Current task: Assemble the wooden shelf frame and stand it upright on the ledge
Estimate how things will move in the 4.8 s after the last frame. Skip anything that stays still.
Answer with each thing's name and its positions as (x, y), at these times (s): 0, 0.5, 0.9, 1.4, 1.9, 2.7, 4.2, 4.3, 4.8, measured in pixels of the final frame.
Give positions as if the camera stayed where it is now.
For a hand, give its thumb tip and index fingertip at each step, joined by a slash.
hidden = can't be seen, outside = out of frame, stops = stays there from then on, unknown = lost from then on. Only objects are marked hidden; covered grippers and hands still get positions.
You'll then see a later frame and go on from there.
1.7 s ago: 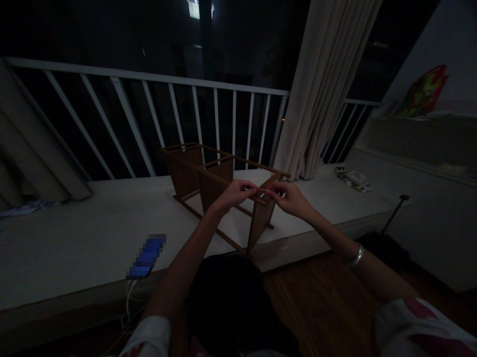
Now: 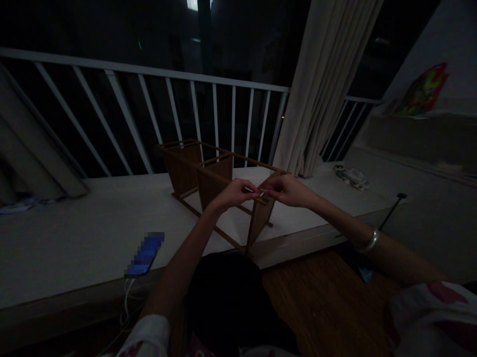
left hand: (259, 197)/(259, 195) (259, 193)/(261, 190) (258, 192)/(260, 190) (258, 192)/(260, 191) (259, 193)/(259, 193) (256, 195)/(258, 192) (248, 185)/(248, 190) (248, 185)/(248, 189) (250, 189)/(249, 190)
right hand: (267, 193)/(266, 196) (262, 193)/(264, 195) (264, 193)/(265, 196) (268, 194)/(258, 191) (263, 190)/(256, 192) (259, 190)/(255, 190) (259, 189)/(254, 188) (259, 188)/(254, 187) (260, 188)/(258, 186)

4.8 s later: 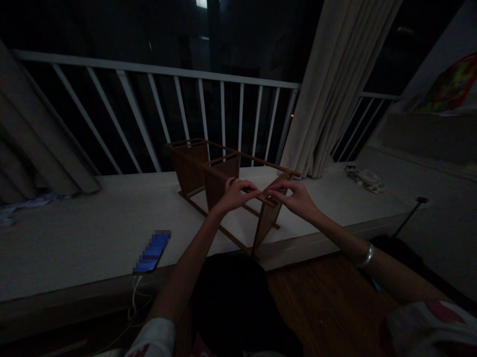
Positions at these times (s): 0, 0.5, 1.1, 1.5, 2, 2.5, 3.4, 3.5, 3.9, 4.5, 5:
small metal hex key: (268, 194) (271, 195) (274, 197) (272, 200) (267, 201) (265, 196) (263, 190) (264, 190) (272, 194) (277, 202) (263, 200)
right hand: (272, 193)/(269, 191) (276, 195)/(273, 194) (282, 201)/(278, 197) (281, 212)/(276, 207) (275, 212)/(263, 206) (258, 203)/(251, 201) (261, 184)/(256, 185) (264, 185)/(259, 185) (281, 192)/(277, 191) (287, 215)/(284, 209) (264, 214)/(258, 208)

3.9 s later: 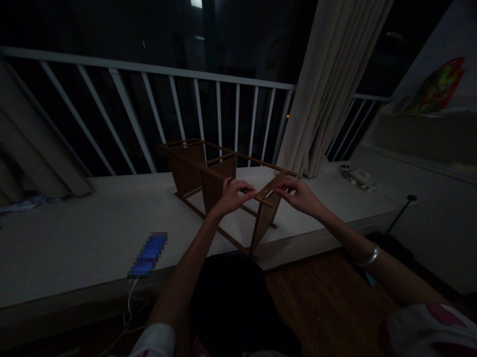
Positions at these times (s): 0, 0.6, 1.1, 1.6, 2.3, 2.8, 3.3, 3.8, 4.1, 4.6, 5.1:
small metal hex key: (269, 193) (274, 201) (261, 199) (257, 193) (265, 192) (272, 198) (270, 197) (268, 195) (267, 195) (266, 201) hidden
left hand: (257, 194)/(256, 194) (257, 194)/(256, 195) (256, 193)/(256, 194) (254, 194)/(254, 192) (257, 194)/(256, 194) (258, 194)/(256, 194) (253, 193)/(255, 193) (238, 185)/(247, 176) (236, 183)/(245, 180) (236, 184)/(247, 183) (236, 185)/(246, 184)
right hand: (277, 191)/(273, 190) (284, 214)/(280, 209) (261, 213)/(256, 207) (260, 200)/(253, 191) (272, 197)/(265, 191) (281, 207)/(278, 204) (254, 211)/(246, 202) (254, 193)/(251, 187) (273, 194)/(270, 189) (275, 223)/(268, 204) (254, 204)/(249, 191)

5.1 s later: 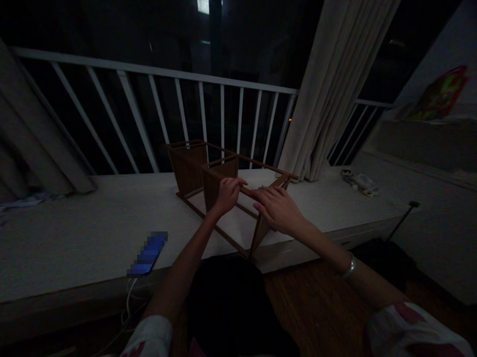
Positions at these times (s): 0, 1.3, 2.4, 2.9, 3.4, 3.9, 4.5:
small metal hex key: hidden (258, 192) (269, 204) (265, 203) (262, 203) (258, 202) (257, 201)
left hand: (238, 186)/(248, 186) (241, 187)/(249, 188) (241, 186)/(248, 188) (240, 187)/(248, 187) (241, 187)/(247, 189) (253, 191)/(247, 193) (254, 193)/(246, 191)
right hand: (256, 206)/(251, 193) (256, 192)/(255, 191) (274, 216)/(272, 207) (268, 209)/(259, 207) (265, 206)/(259, 205) (267, 201)/(260, 202) (269, 202)/(259, 201)

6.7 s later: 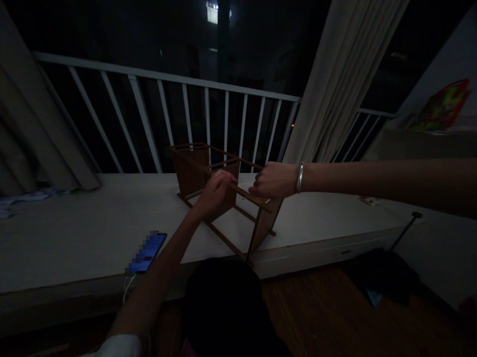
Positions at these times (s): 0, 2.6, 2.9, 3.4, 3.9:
wooden three-tier shelf: (222, 190) (233, 197) (230, 181) (221, 164) (228, 170)
left hand: (231, 178)/(239, 184) (194, 219)/(197, 222) (191, 197)/(191, 202) (173, 146)/(176, 157) (191, 137)/(193, 149)
right hand: (257, 198)/(259, 192) (242, 178)/(250, 185) (267, 167)/(270, 175) (274, 172)/(272, 177) (271, 182)/(268, 190)

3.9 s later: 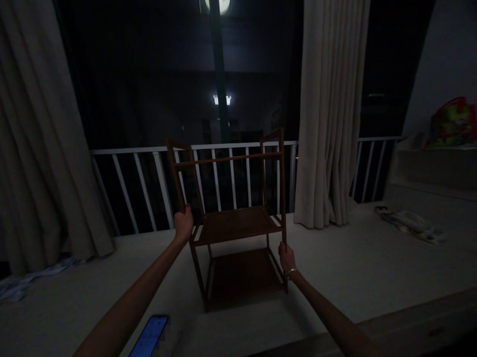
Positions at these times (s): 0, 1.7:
right hand: (282, 242)/(281, 251) (286, 316)/(288, 301)

